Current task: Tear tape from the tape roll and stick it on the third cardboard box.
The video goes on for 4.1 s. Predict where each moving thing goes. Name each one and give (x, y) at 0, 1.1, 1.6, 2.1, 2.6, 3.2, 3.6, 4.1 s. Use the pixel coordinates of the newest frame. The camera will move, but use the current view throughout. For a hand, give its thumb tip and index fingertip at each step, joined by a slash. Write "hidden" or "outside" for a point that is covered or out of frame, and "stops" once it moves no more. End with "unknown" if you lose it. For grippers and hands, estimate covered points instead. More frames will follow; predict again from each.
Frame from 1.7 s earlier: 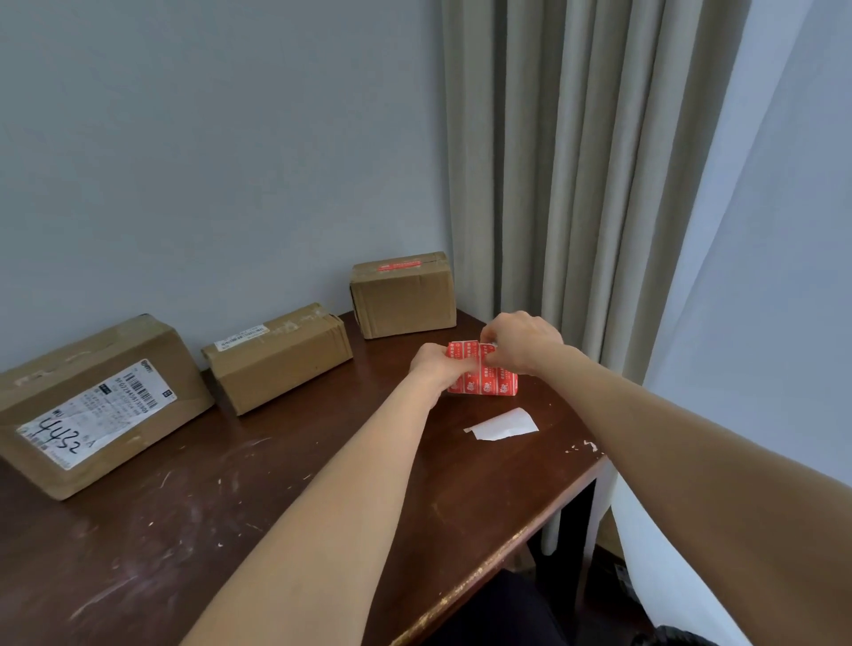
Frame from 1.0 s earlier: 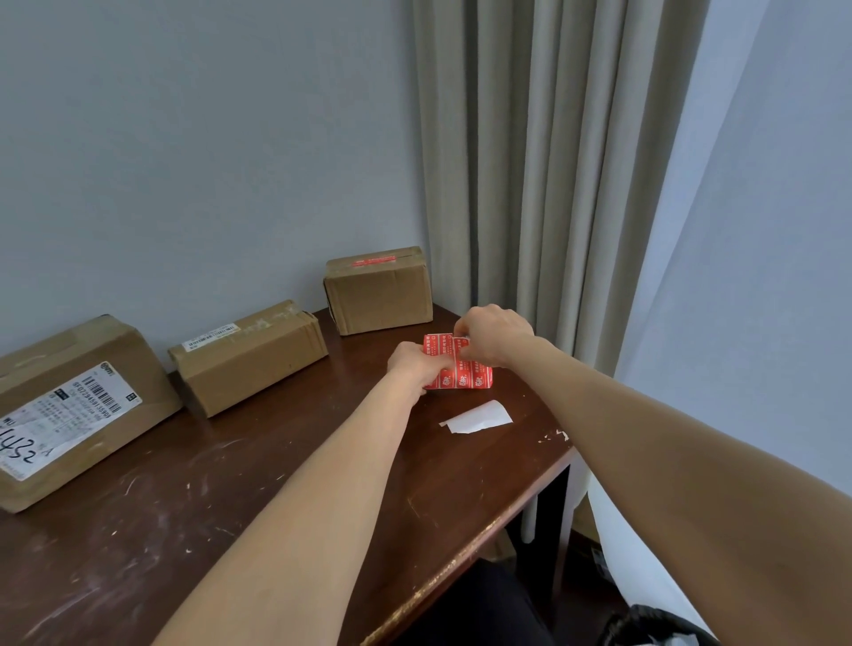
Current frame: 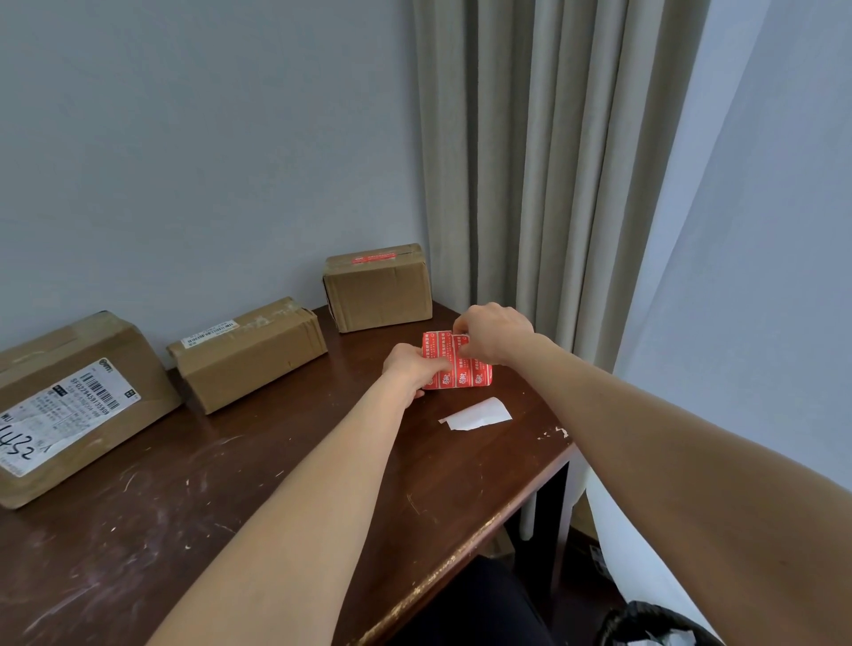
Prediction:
red sticker strip on white backing: hidden hidden hidden (434, 353) (412, 352) (408, 350) (421, 316) (441, 309)
left hand: (452, 360)/(427, 354) (453, 359)/(432, 357) (454, 365)/(433, 362) (452, 367)/(430, 364) (427, 358)/(408, 350) (419, 364)/(405, 345) (408, 321)/(397, 318) (408, 310)/(404, 315)
right hand: (451, 350)/(452, 328) (454, 354)/(454, 329) (453, 354)/(453, 327) (454, 352)/(454, 330) (454, 355)/(454, 329) (412, 330)/(429, 308) (435, 305)/(439, 310) (461, 290)/(462, 297)

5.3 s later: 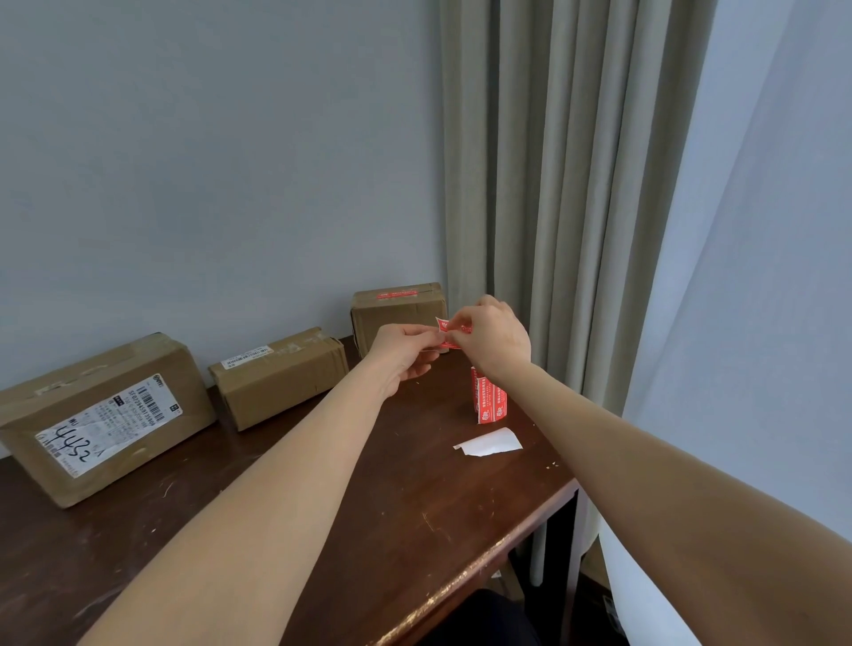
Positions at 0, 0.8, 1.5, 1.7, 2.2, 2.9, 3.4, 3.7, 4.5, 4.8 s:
red sticker strip on white backing: (445, 333) (464, 332) (475, 348) (474, 348) (462, 348) (430, 358) (449, 401) stops
single red sticker: hidden hidden hidden hidden (464, 321) (483, 318) (477, 328) (461, 332) (412, 327) (409, 328)
left hand: (447, 337)/(444, 333) (447, 329)/(446, 326) (459, 333)/(458, 324) (457, 332)/(456, 325) (443, 328)/(441, 326) (411, 359)/(406, 356) (428, 396)/(418, 391) (417, 342)/(420, 347) (414, 320)/(413, 329) (409, 328)/(402, 333)
right hand: (449, 323)/(450, 318) (466, 311)/(478, 301) (460, 317)/(463, 318) (461, 315)/(462, 317) (473, 307)/(470, 321) (499, 301)/(493, 305) (492, 311)/(488, 314) (470, 310)/(469, 314) (421, 319)/(420, 321) (408, 329)/(412, 326)

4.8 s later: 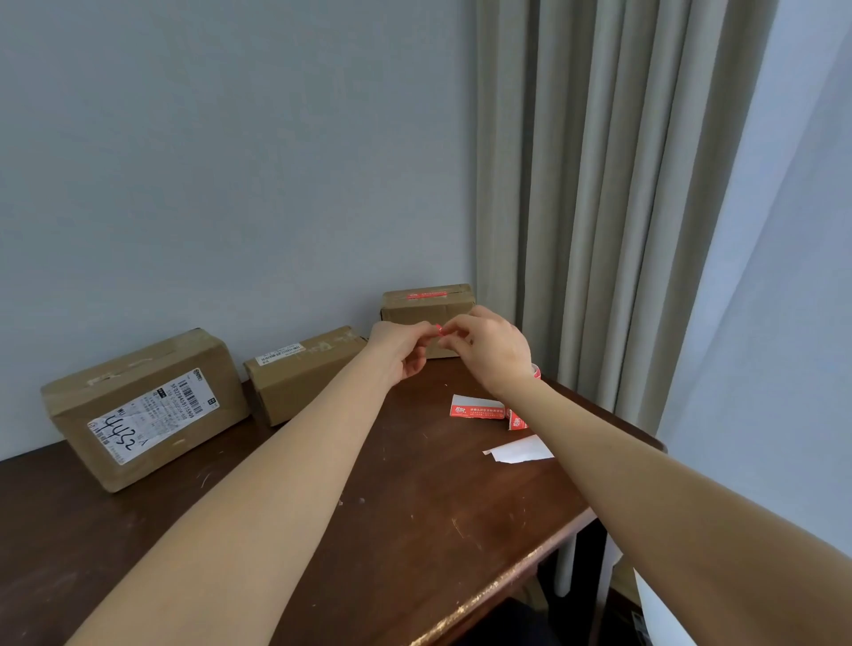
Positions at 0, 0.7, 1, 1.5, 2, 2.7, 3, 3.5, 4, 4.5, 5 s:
single red sticker: (441, 330) (415, 338) (399, 319) (364, 300) (411, 320) (412, 338) (414, 343) (406, 340) (408, 333) (416, 321) (411, 321)
long cardboard box with small white label: (301, 373) (301, 373) (301, 373) (315, 363) (350, 382) (374, 396) stops
left hand: (441, 330)/(434, 335) (392, 337)/(390, 339) (317, 339)/(310, 334) (293, 353)/(273, 355) (326, 367)/(304, 364) (391, 375)/(373, 355) (381, 363)/(373, 352) (379, 327)/(370, 333) (387, 322)/(384, 325) (403, 314)/(401, 317) (385, 318)/(386, 321)
right hand: (440, 332)/(444, 328) (432, 336)/(438, 344) (416, 325)/(415, 330) (354, 342)/(372, 315) (414, 350)/(426, 323) (432, 333)/(435, 337) (429, 336)/(442, 341) (422, 334)/(433, 337) (430, 328)/(437, 334) (428, 316)/(443, 312) (438, 303)/(444, 320)

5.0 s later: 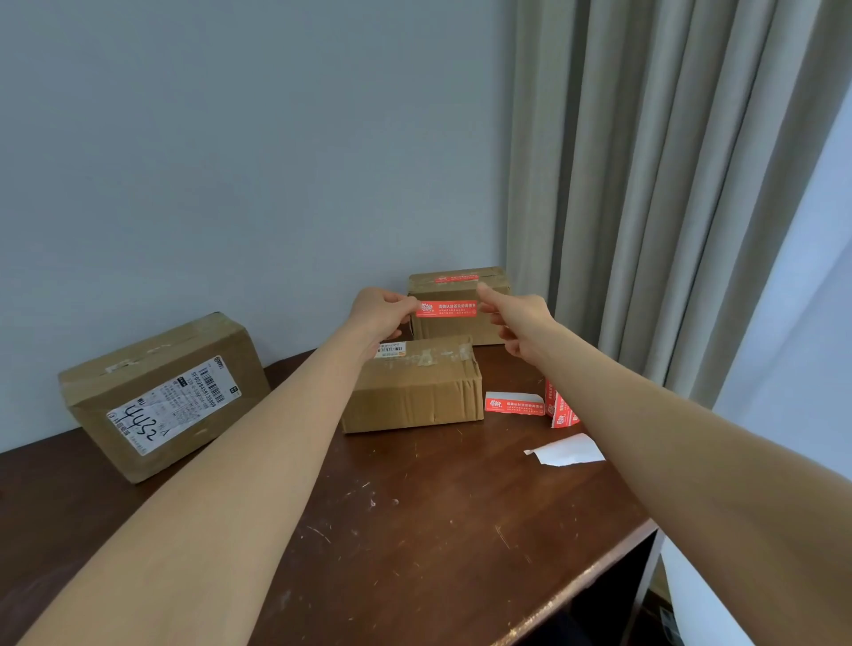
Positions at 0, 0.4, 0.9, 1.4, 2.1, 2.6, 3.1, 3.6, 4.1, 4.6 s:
single red sticker: (446, 308) (443, 323) (440, 347) (439, 352) stops
left hand: (418, 304)/(419, 308) (418, 316)/(414, 327) (425, 341)/(398, 343) (424, 344)/(396, 348) (420, 354)/(399, 352) (428, 357)/(402, 356) (423, 353)/(396, 353) (392, 345)/(410, 343) (389, 352)/(410, 350) (396, 351)/(405, 344)
right hand: (476, 289)/(482, 307) (464, 318)/(478, 322) (464, 339)/(476, 342) (461, 342)/(474, 346) (462, 346)/(473, 350) (459, 351)/(470, 353) (456, 350)/(476, 354) (480, 342)/(462, 335) (477, 355)/(465, 359) (478, 357)/(462, 359)

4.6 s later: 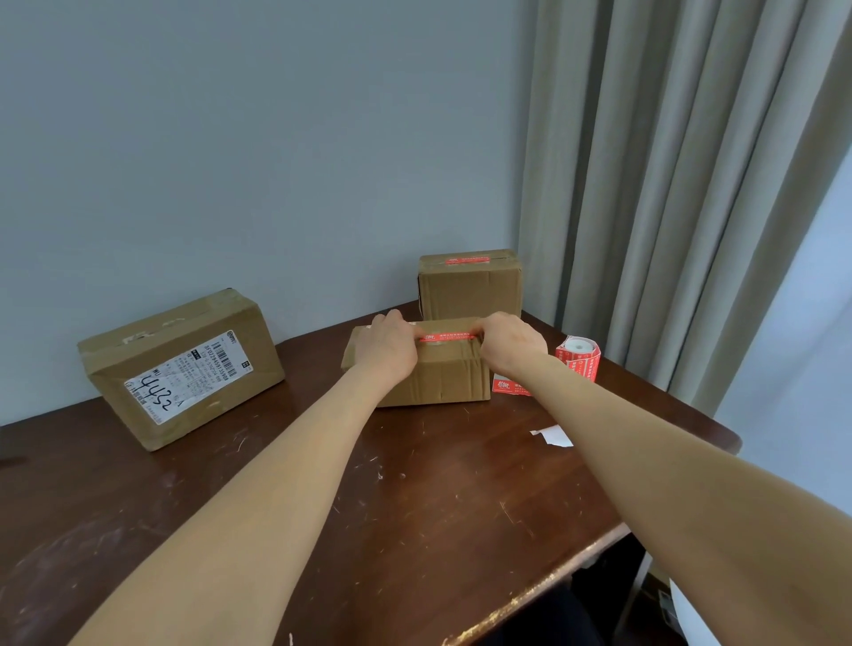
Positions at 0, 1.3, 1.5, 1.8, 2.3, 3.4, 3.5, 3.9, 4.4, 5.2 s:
left hand: (405, 330)/(414, 323) (401, 339)/(423, 332) (395, 334)/(412, 326) (397, 333)/(415, 318) (403, 334)/(420, 315) (399, 337)/(424, 325) (403, 336)/(424, 323) (434, 338)/(440, 324) (412, 335)/(423, 329) (406, 325)/(408, 320)
right hand: (488, 338)/(472, 340) (493, 345)/(477, 353) (491, 340)/(479, 343) (485, 340)/(472, 338) (485, 346)/(474, 342) (493, 348)/(465, 343) (490, 343)/(468, 340) (476, 353)/(442, 326) (494, 344)/(475, 332) (486, 346)/(471, 334)

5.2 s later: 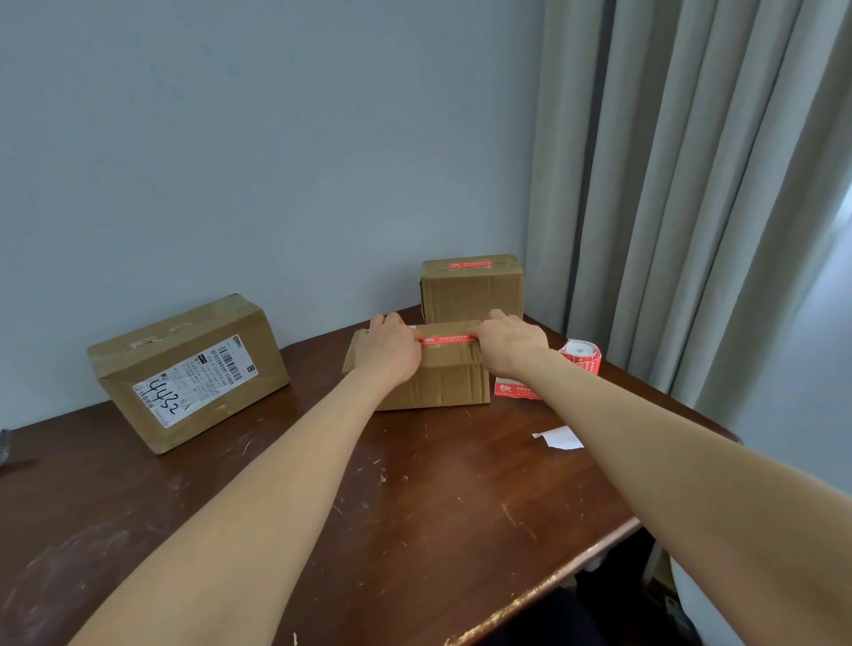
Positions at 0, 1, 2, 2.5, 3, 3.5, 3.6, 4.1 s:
long cardboard box with small white label: (430, 370) (430, 370) (418, 369) (410, 353) (424, 358) (414, 366) (414, 366) (426, 367)
left hand: (408, 329)/(411, 324) (409, 338)/(422, 332) (356, 329)/(345, 311) (339, 304)/(332, 314) (373, 326)/(367, 330) (384, 341)/(360, 332) (387, 344)/(363, 335) (436, 312)/(434, 299)
right hand: (487, 349)/(473, 338) (490, 347)/(473, 340) (477, 359)/(490, 336) (448, 329)/(463, 322) (474, 315)/(483, 336) (487, 346)/(469, 352) (486, 346)/(468, 345) (516, 323)/(507, 306)

